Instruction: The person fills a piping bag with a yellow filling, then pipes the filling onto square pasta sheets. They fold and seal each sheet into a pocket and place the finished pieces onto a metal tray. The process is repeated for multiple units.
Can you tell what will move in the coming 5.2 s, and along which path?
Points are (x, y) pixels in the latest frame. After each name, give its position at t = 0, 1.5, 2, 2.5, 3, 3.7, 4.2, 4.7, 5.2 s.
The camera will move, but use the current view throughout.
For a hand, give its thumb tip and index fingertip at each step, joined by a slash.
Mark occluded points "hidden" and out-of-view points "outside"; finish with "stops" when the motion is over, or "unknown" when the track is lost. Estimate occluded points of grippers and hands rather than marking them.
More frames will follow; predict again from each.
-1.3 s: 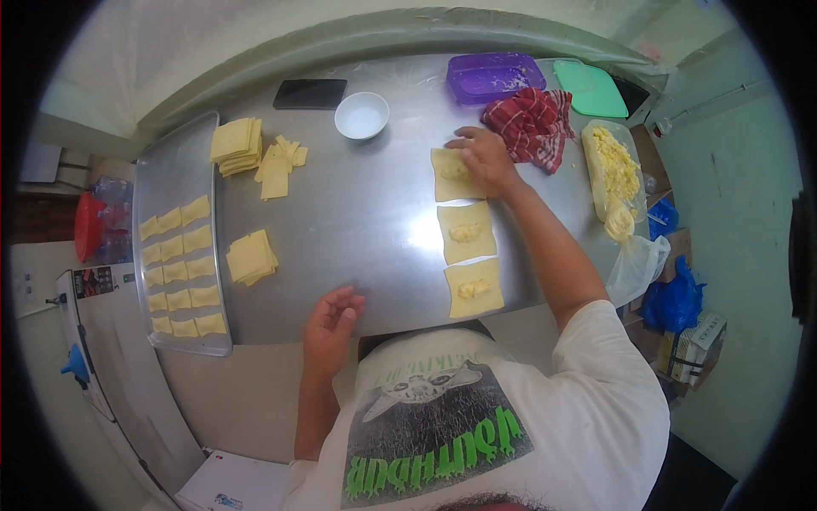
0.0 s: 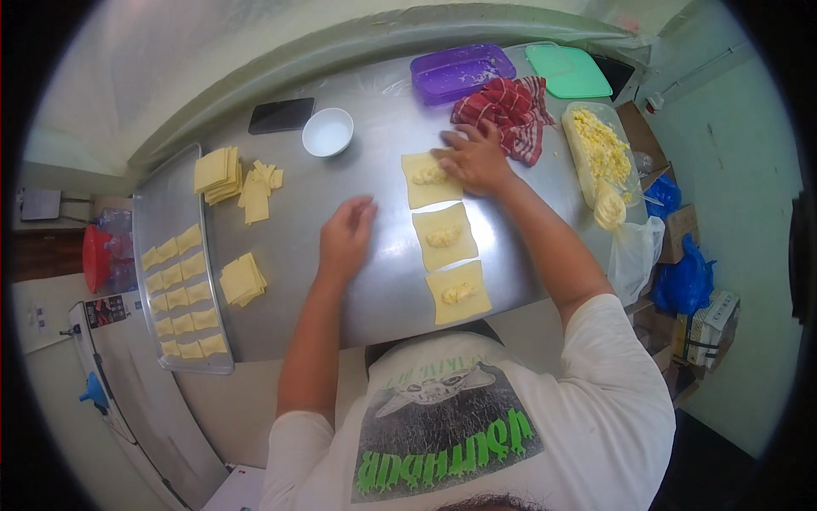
left hand: (367, 213)/(364, 200) (416, 205)/(425, 194) (417, 218)/(427, 202) (431, 239)/(437, 205) (434, 233)/(417, 188) (435, 227)/(409, 181) (425, 223)/(400, 180) (411, 209)/(393, 168) (418, 202)/(419, 160)
right hand: (443, 163)/(438, 147) (458, 202)/(448, 193) (460, 215)/(448, 202) (457, 222)/(447, 206) (450, 222)/(456, 179) (440, 217)/(455, 171) unknown

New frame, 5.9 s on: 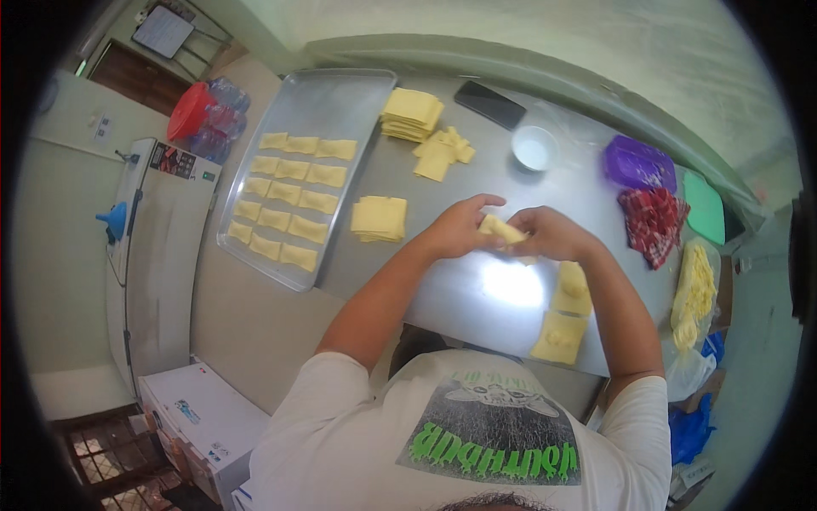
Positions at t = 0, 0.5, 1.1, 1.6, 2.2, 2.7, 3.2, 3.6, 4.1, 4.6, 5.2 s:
filled yellow pasta sheet: (503, 231) (293, 128) (287, 121) stops
left hand: (496, 244)/(497, 202) (235, 244)/(236, 233) (230, 289)/(233, 283) (273, 257)/(281, 239) (424, 326)/(431, 302) (465, 314)/(473, 295) (507, 306)/(510, 289) (549, 258)/(559, 237) (563, 264)/(571, 249) (549, 300)/(558, 295) (544, 313)/(557, 305)
right hand: (511, 251)/(511, 238) (294, 137)/(302, 130) (289, 125)/(296, 114) (383, 222)/(377, 205) (538, 174)/(548, 159) (564, 280)/(566, 266) (572, 283)/(571, 262) (592, 270)/(589, 250) (588, 272)/(582, 264) (577, 312)/(576, 306) (574, 322)/(574, 312)

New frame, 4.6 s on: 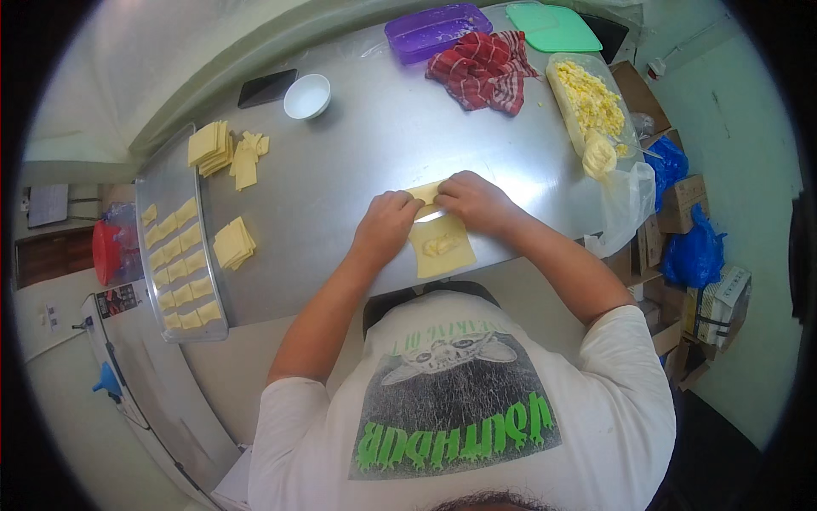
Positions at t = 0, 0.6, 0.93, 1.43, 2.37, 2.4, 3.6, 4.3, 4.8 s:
left hand: (410, 215)/(418, 205) (414, 231)/(424, 215) (420, 242)/(425, 217) (428, 247)/(428, 214) (425, 238)/(401, 197) (422, 240)/(403, 201) (433, 243)/(403, 198) (402, 212)/(391, 170) (402, 212)/(394, 168)
right hand: (450, 210)/(444, 204) (453, 221)/(445, 212) (458, 234)/(444, 213) (460, 236)/(449, 203) (447, 234)/(455, 185) (449, 235)/(454, 189) unknown

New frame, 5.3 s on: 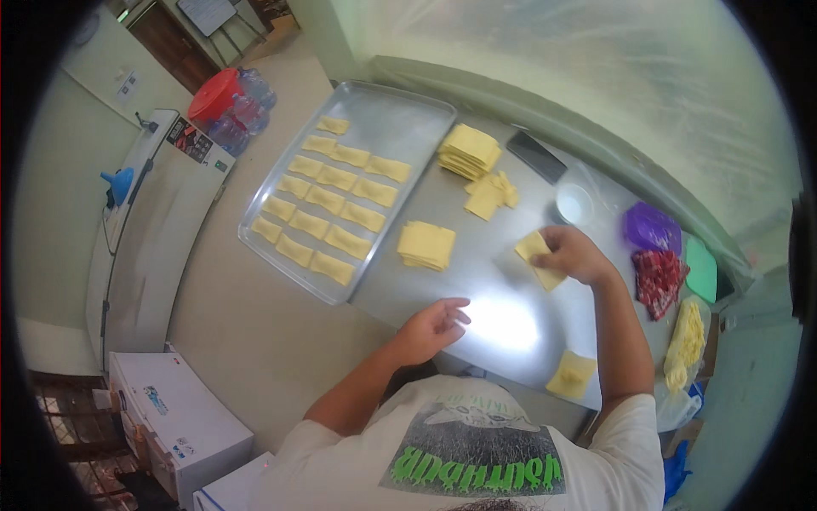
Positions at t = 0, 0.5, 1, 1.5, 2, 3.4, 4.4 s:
filled yellow pasta sheet: (541, 259) (370, 126) (369, 134) stops
left hand: (458, 333)/(465, 306) (300, 303)/(302, 276) (298, 284)/(305, 260) (352, 297)/(363, 272) (464, 357)/(471, 329) (543, 347)/(553, 332) (568, 343)/(572, 337)
right hand: (535, 262)/(532, 247) (368, 131)/(368, 122) (378, 140)/(374, 120) (561, 207)/(574, 209) (593, 323)/(593, 314) (590, 363)/(594, 346) (587, 353)/(581, 348)

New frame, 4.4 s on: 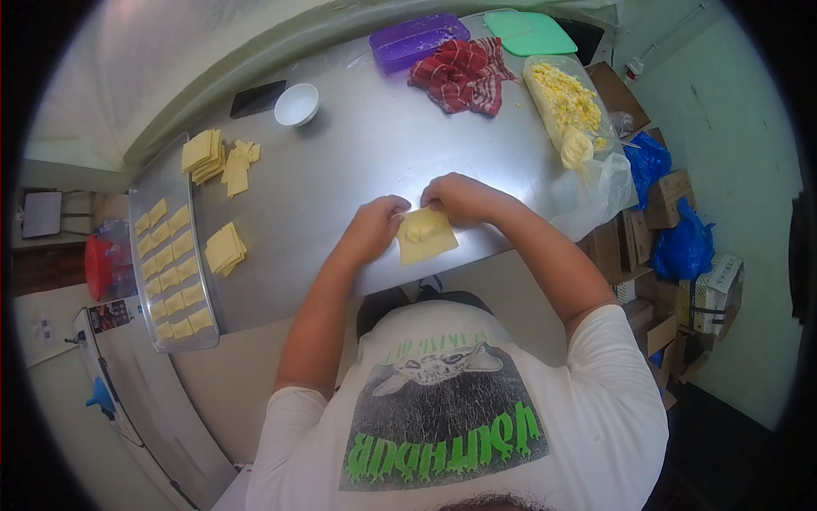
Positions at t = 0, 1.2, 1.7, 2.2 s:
left hand: (401, 218)/(405, 208) (413, 267)/(420, 255) (420, 281)/(424, 257) (423, 289)/(427, 268)
right hand: (437, 209)/(430, 208) (452, 262)/(443, 248) (450, 277)/(442, 251) (441, 284)/(435, 255)

